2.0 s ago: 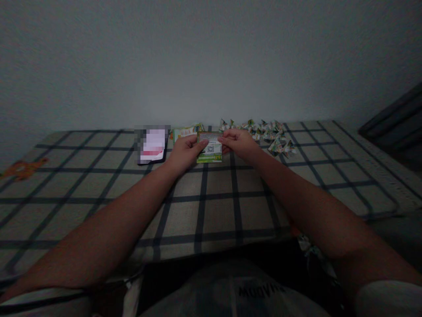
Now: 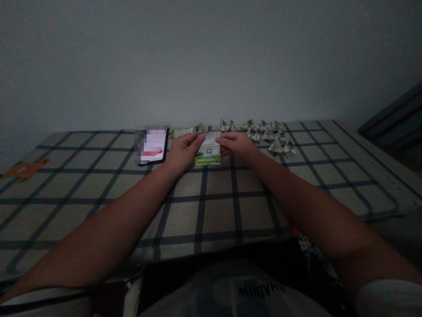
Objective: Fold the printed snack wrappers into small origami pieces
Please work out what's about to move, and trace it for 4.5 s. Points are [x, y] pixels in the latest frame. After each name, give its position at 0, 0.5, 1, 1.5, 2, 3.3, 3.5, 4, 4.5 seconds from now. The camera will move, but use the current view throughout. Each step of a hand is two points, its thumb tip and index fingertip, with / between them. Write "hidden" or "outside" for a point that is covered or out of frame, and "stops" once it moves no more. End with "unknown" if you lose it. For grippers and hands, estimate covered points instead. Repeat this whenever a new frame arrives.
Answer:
green and white printed wrapper: [208, 150] [211, 146] [210, 144] [210, 140] [210, 137] [208, 132] [206, 130] [205, 128] [202, 133]
left hand: [206, 138]/[207, 142] [210, 140]/[209, 144] [208, 138]/[210, 140] [205, 137]/[206, 142] [208, 138]/[208, 141] [210, 139]/[207, 145] [209, 139]/[206, 143] [208, 138]/[205, 145] [203, 133]/[203, 131]

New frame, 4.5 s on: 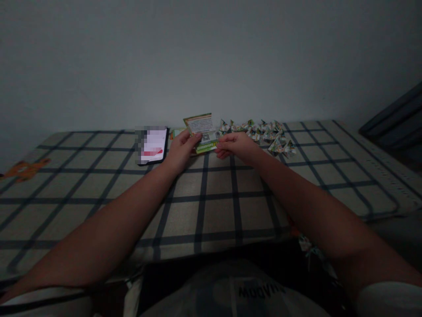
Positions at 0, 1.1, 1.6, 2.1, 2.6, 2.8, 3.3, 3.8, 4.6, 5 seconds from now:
green and white printed wrapper: [202, 133] [206, 140] [210, 140] [212, 148] [212, 150] [212, 151] [212, 155] [211, 156] [210, 157] [208, 153]
left hand: [203, 133]/[203, 131] [205, 141]/[209, 136] [213, 145]/[211, 145] [213, 146]/[211, 144] [214, 147]/[211, 147] [215, 147]/[209, 148] [213, 147]/[210, 146] [213, 147]/[210, 146] [212, 148]/[208, 148] [209, 144]/[205, 146]
right hand: [214, 146]/[216, 146] [213, 141]/[214, 143] [215, 136]/[219, 132] [214, 141]/[215, 143] [213, 142]/[213, 143] [214, 142]/[213, 143] [213, 144]/[214, 148] stops

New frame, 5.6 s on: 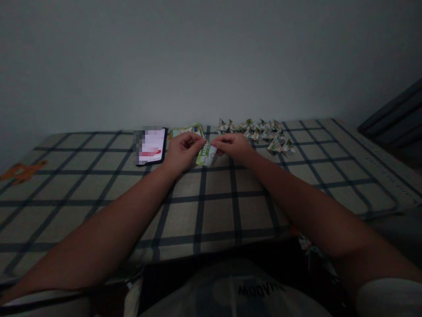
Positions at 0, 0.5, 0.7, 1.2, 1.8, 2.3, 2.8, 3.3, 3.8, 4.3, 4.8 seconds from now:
green and white printed wrapper: [206, 153] [208, 153] [206, 153] [208, 149] [209, 144] [209, 141] [210, 141] [209, 141] [208, 140] [208, 138] [208, 142]

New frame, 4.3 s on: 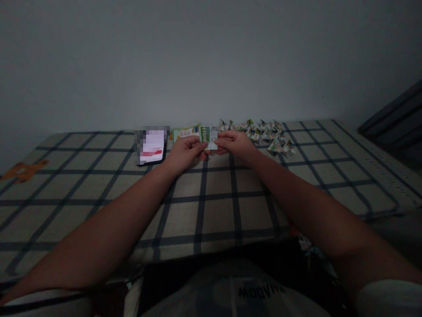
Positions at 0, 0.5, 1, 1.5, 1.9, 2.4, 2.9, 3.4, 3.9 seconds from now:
green and white printed wrapper: [209, 138] [208, 142] [209, 144] [209, 148] [209, 148] [210, 151] [213, 154] stops

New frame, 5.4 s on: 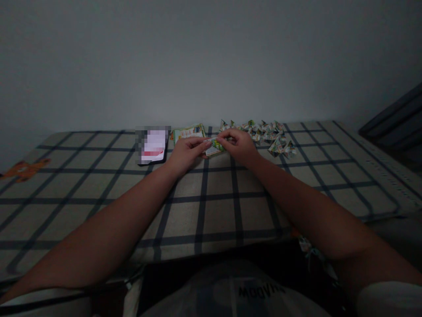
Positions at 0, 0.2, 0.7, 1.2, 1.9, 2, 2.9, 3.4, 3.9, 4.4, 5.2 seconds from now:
left hand: [214, 143]/[214, 144] [213, 142]/[213, 145] [210, 141]/[209, 147] [212, 144]/[209, 147] [212, 150]/[209, 153] [212, 150]/[210, 153] [214, 149]/[211, 153] [215, 151]/[211, 156] [210, 146]/[207, 152] [213, 150]/[207, 157] [215, 149]/[205, 156]
right hand: [217, 140]/[218, 141] [217, 140]/[218, 141] [215, 142]/[217, 142] [216, 141]/[220, 138] [217, 144]/[217, 142] [217, 144]/[217, 143] [215, 143]/[221, 150] [216, 145]/[223, 150] [212, 143]/[222, 149] [212, 145]/[225, 151] [212, 144]/[227, 149]

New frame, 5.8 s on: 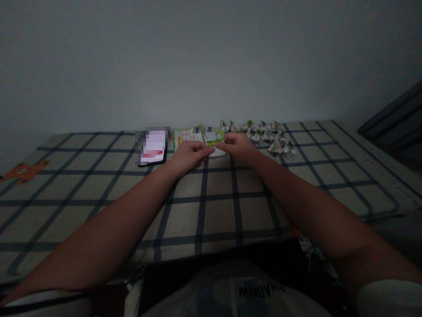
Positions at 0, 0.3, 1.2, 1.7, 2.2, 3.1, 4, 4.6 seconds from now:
green and white printed wrapper: [215, 144] [215, 145] [216, 145] [216, 145] [215, 141] [211, 138] [203, 143] [204, 143]
left hand: [217, 150]/[208, 157] [214, 152]/[204, 158] [216, 152]/[205, 157] [213, 146]/[207, 154] [214, 143]/[207, 153] [209, 141]/[204, 148] [210, 143]/[209, 140] [211, 144]/[210, 141]
right hand: [213, 145]/[225, 149] [212, 149]/[222, 152] [214, 141]/[217, 144] [216, 137]/[228, 148] [212, 147]/[216, 148] [212, 153]/[213, 142] [212, 147]/[215, 150] [212, 149]/[214, 148]

